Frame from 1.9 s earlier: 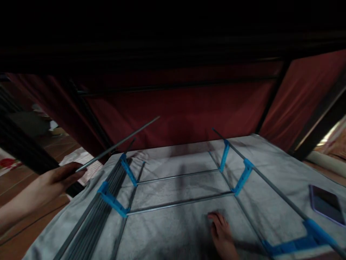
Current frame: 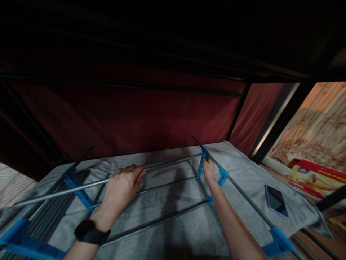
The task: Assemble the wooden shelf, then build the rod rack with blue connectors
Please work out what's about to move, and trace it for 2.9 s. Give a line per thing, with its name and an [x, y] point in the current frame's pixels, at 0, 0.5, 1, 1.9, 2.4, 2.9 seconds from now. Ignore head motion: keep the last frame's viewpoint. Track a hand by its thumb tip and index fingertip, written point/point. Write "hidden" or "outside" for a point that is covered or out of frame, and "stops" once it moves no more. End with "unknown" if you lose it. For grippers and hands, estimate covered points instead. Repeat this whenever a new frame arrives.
gray metal rod: [138, 170] [141, 167] [143, 163] [151, 164] stops
left hand: [144, 172]/[144, 169] [144, 168]/[145, 165] [141, 166]/[149, 162] [144, 167]/[145, 162] [76, 167]/[77, 175] unknown
right hand: [203, 158]/[201, 155] [203, 157]/[200, 155] [203, 157]/[201, 156] [171, 163]/[164, 159] [174, 163]/[165, 161] [176, 165]/[167, 162]

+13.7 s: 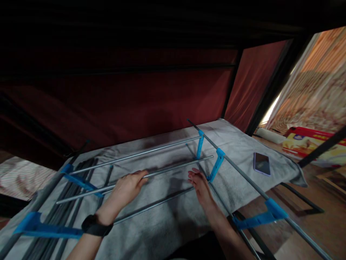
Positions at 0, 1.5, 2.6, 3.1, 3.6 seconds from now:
left hand: [144, 178]/[148, 177] [145, 183]/[147, 179] [148, 176]/[150, 173] stops
right hand: [193, 176]/[194, 171] [187, 159]/[186, 158] [189, 150]/[188, 149] [194, 152]/[195, 152] [198, 152]/[200, 145]

